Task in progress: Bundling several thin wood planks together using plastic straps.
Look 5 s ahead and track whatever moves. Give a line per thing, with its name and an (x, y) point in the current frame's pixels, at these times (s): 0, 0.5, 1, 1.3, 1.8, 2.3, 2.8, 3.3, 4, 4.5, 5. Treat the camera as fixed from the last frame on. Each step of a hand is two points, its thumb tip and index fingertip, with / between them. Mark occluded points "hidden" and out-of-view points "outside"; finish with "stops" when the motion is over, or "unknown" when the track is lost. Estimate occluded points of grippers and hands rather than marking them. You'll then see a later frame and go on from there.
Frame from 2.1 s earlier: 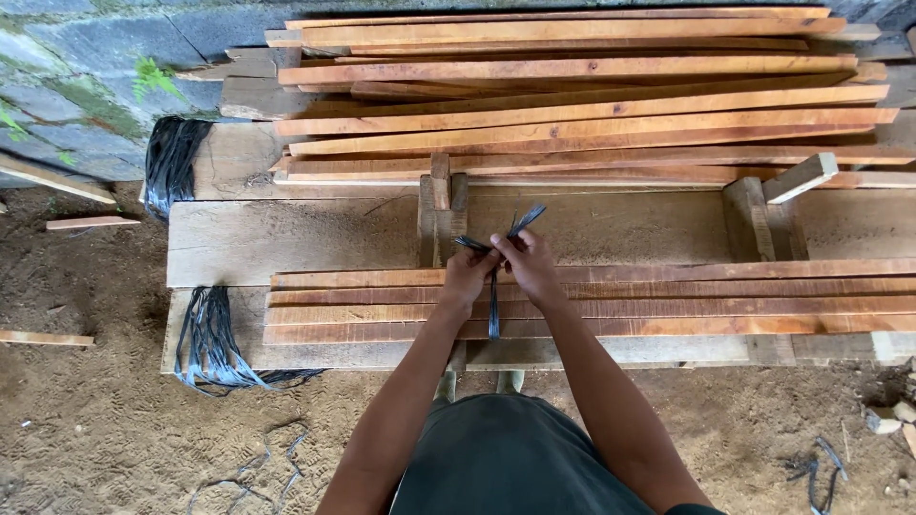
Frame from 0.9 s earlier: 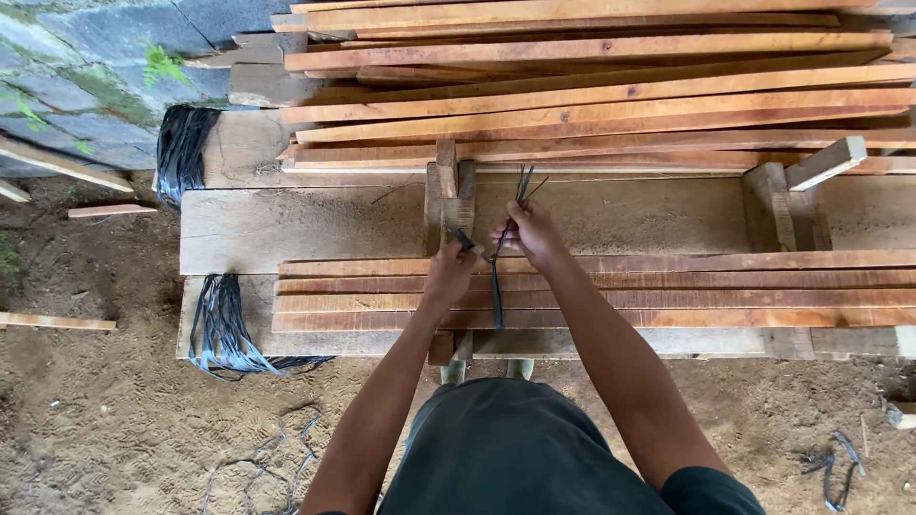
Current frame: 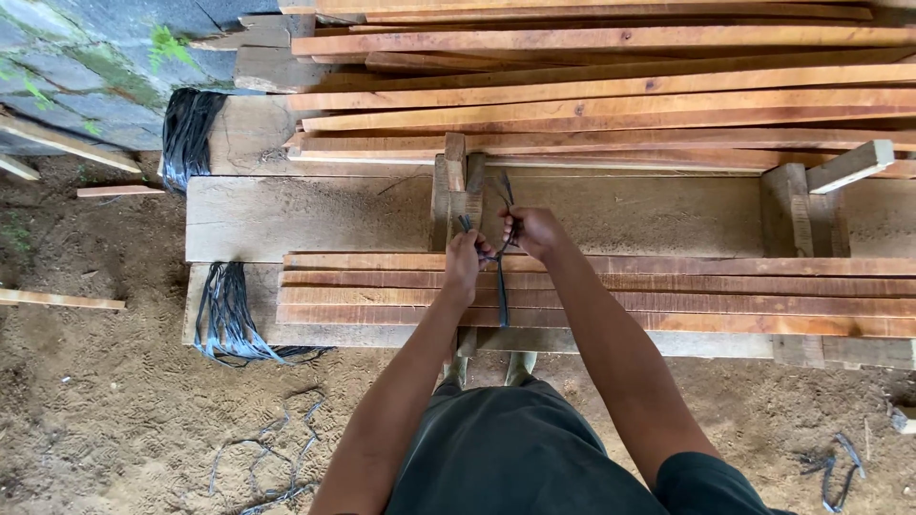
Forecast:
black plastic strap: (501, 269) (501, 276) (496, 272) (493, 271) (496, 287) (495, 274) (492, 285) (492, 292) (492, 291) (493, 290) (486, 287)
left hand: (472, 231)/(481, 240) (487, 236)/(493, 257) (472, 249)/(485, 267) (464, 249)/(479, 266) (476, 251)/(479, 269) (469, 257)/(472, 273) (463, 252)/(468, 269) (472, 256)/(471, 278) (459, 259)/(461, 275) (476, 261)/(476, 282) (458, 266)/(464, 281)
right hand: (514, 208)/(502, 211) (506, 193)/(515, 208) (482, 220)/(499, 227) (482, 229)/(489, 237) (492, 207)/(495, 225) (489, 200)/(491, 216) (488, 213)/(504, 226) (496, 213)/(490, 229) (490, 222)/(500, 238) (496, 218)/(493, 234) (487, 210)/(485, 226)

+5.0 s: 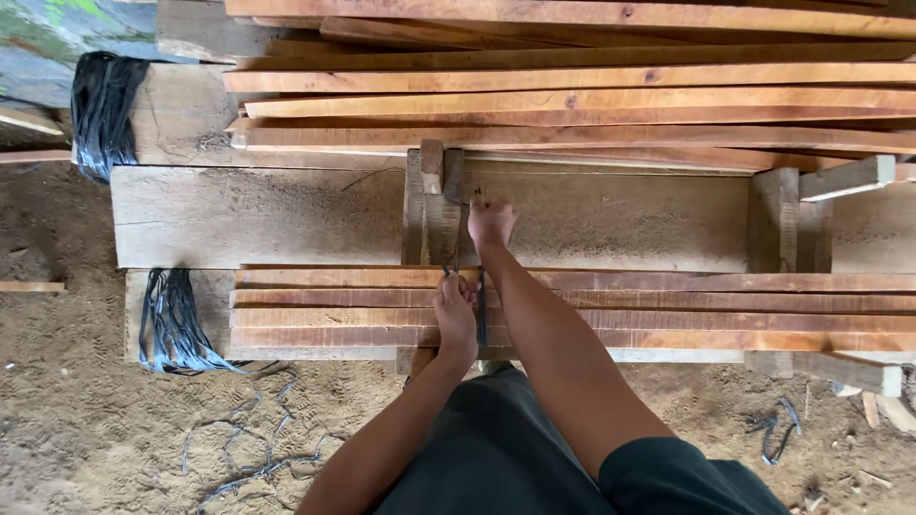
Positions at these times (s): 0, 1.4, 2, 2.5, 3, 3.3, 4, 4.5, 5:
left hand: (453, 273)/(460, 291) (461, 275)/(466, 290) (467, 252)/(469, 272) (457, 222)/(468, 237) (473, 222)/(481, 240) (479, 257)/(474, 274) (487, 246)/(492, 256) (497, 252)/(501, 262) (498, 270)/(494, 258)
right hand: (480, 200)/(477, 217) (484, 201)/(486, 227) (524, 202)/(520, 217) (505, 290)/(511, 279) (498, 303)/(490, 270) (498, 296)/(488, 268) (502, 296)/(490, 271) (545, 279)/(536, 278) (500, 232)/(492, 229)

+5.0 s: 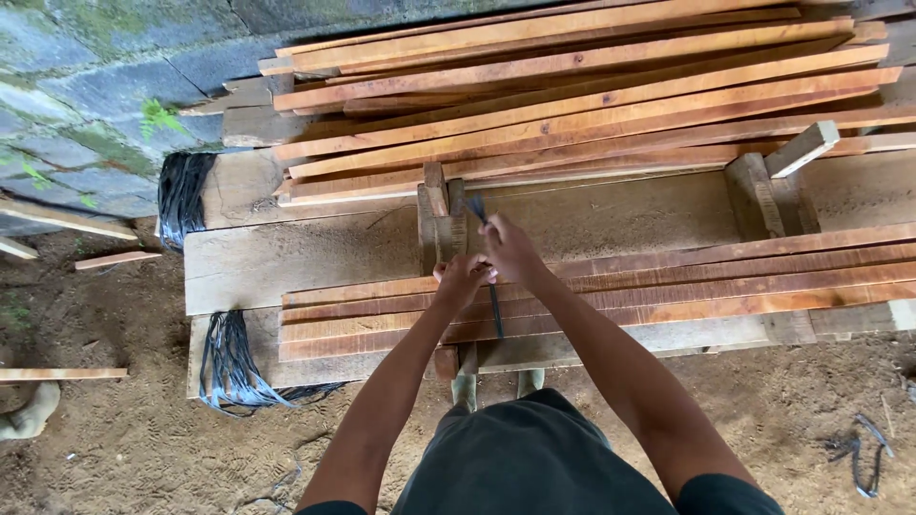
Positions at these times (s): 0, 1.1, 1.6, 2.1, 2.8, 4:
left hand: (493, 270)/(490, 263) (489, 260)/(487, 263) (485, 271)/(478, 262) (487, 272)/(474, 262) (481, 273)/(465, 260) (476, 271)/(465, 272)
right hand: (487, 231)/(482, 231) (494, 272)/(494, 257) (493, 272)/(488, 263) (491, 276)/(484, 263) (494, 273)/(490, 271) (492, 271)/(491, 273)

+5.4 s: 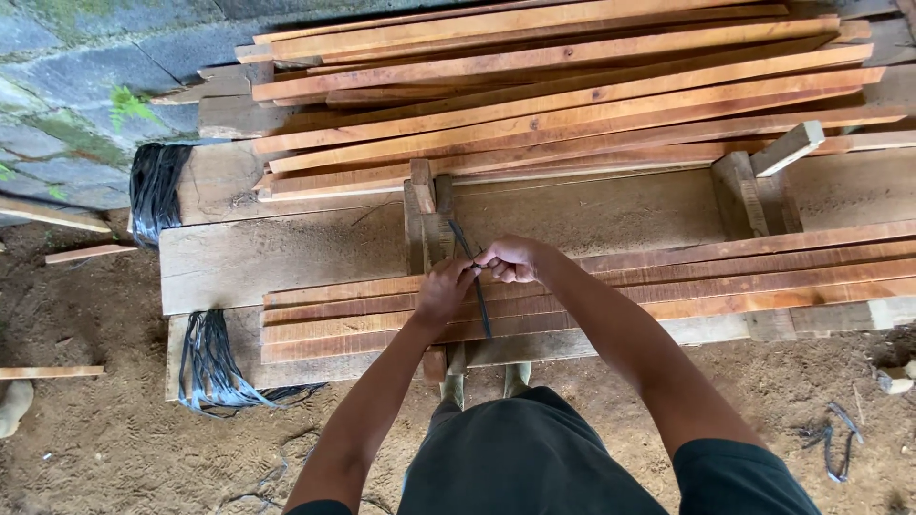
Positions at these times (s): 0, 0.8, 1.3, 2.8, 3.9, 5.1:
bundle of thin wood planks: (604, 289) (604, 289) (604, 289) (604, 289) (599, 291) (577, 304)
black plastic strap: (478, 283) (481, 291) (480, 286) (483, 280) (500, 288) (500, 288)
left hand: (478, 272)/(472, 263) (474, 269)/(468, 269) (469, 267)/(460, 265) (481, 276)/(468, 286) (368, 272)/(364, 271) (360, 348)/(349, 309)
right hand: (478, 265)/(485, 260) (470, 263)/(481, 257) (471, 261)/(485, 254) (472, 240)/(486, 248) (508, 250)/(518, 258) (412, 306)/(454, 297)

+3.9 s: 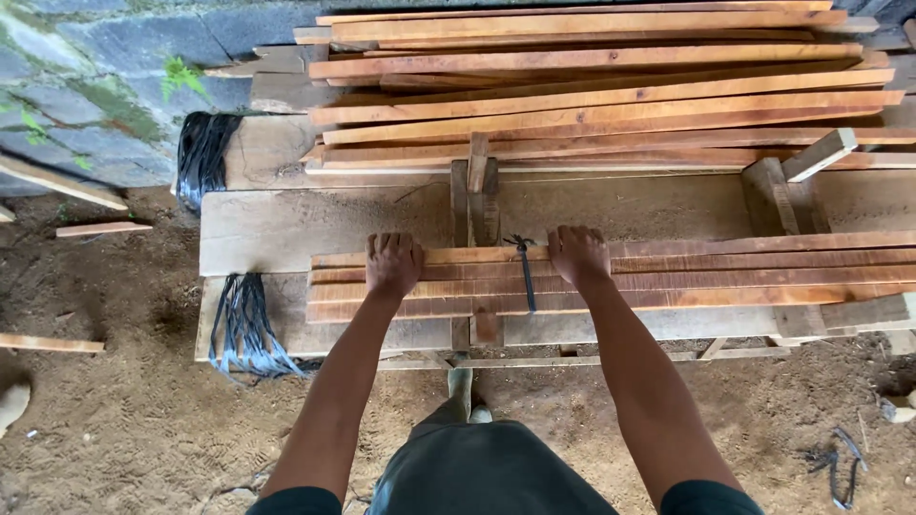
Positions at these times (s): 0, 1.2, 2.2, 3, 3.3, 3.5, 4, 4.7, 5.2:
bundle of thin wood planks: (641, 273) (623, 281) (615, 275) (680, 278) stops
black plastic strap: hidden hidden (235, 276) (495, 328) (616, 347) (662, 332) (647, 250) (659, 187) (656, 186)
left hand: (416, 244)/(411, 243) (401, 318)/(396, 277) (235, 278)/(231, 280) (490, 337)/(485, 292) (614, 352)/(619, 340) (670, 331)/(668, 336) (558, 213)/(568, 214) (523, 155)/(535, 158) (673, 186)/(673, 194)
right hand: (552, 231)/(560, 242) (465, 272)/(501, 271) (487, 273)/(497, 297) (504, 341)/(489, 349) (624, 361)/(606, 374) (676, 342)/(669, 372) (746, 285)/(742, 305) (791, 225)/(783, 229) (718, 215)/(712, 166)

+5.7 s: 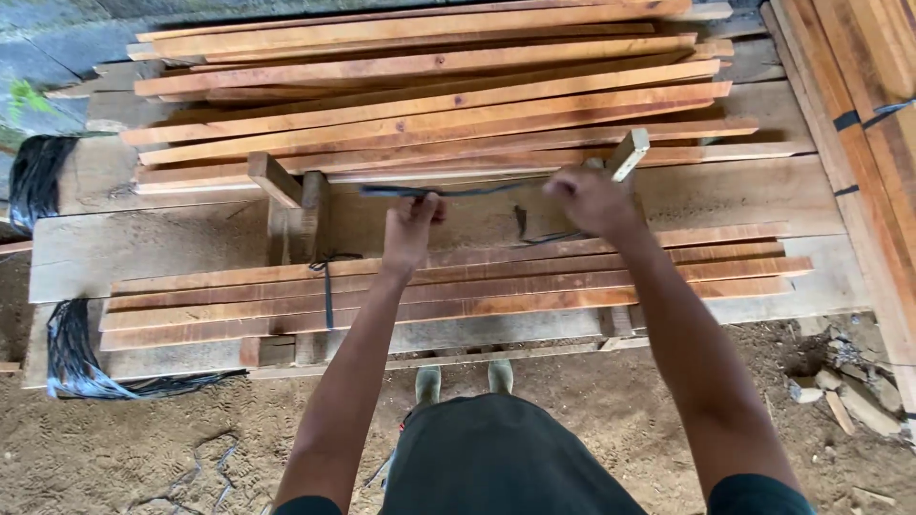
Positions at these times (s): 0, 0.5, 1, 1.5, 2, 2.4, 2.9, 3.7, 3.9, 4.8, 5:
black plastic strap: (494, 187) (542, 206) (544, 220) (540, 229) (540, 223) (535, 223) (604, 225) (574, 270) (570, 268) (613, 241) (602, 229)
left hand: (435, 196)/(441, 203) (521, 277)/(505, 237) (511, 318)/(525, 254) (514, 317)/(527, 268) (534, 330)/(545, 313) (543, 308)/(539, 305) (541, 313)/(542, 299) (553, 334)/(562, 328) (556, 338)/(563, 335) (588, 259)/(590, 258) (585, 245)/(587, 251)
right hand: (550, 191)/(548, 193) (545, 220)/(551, 223) (548, 221)/(549, 225) (543, 233)/(547, 244) (545, 224)/(552, 236) (538, 234)/(552, 241) (538, 216)/(549, 236) (586, 327)/(592, 313) (580, 319)/(586, 321) (619, 179)/(630, 190) (624, 158)/(615, 176)

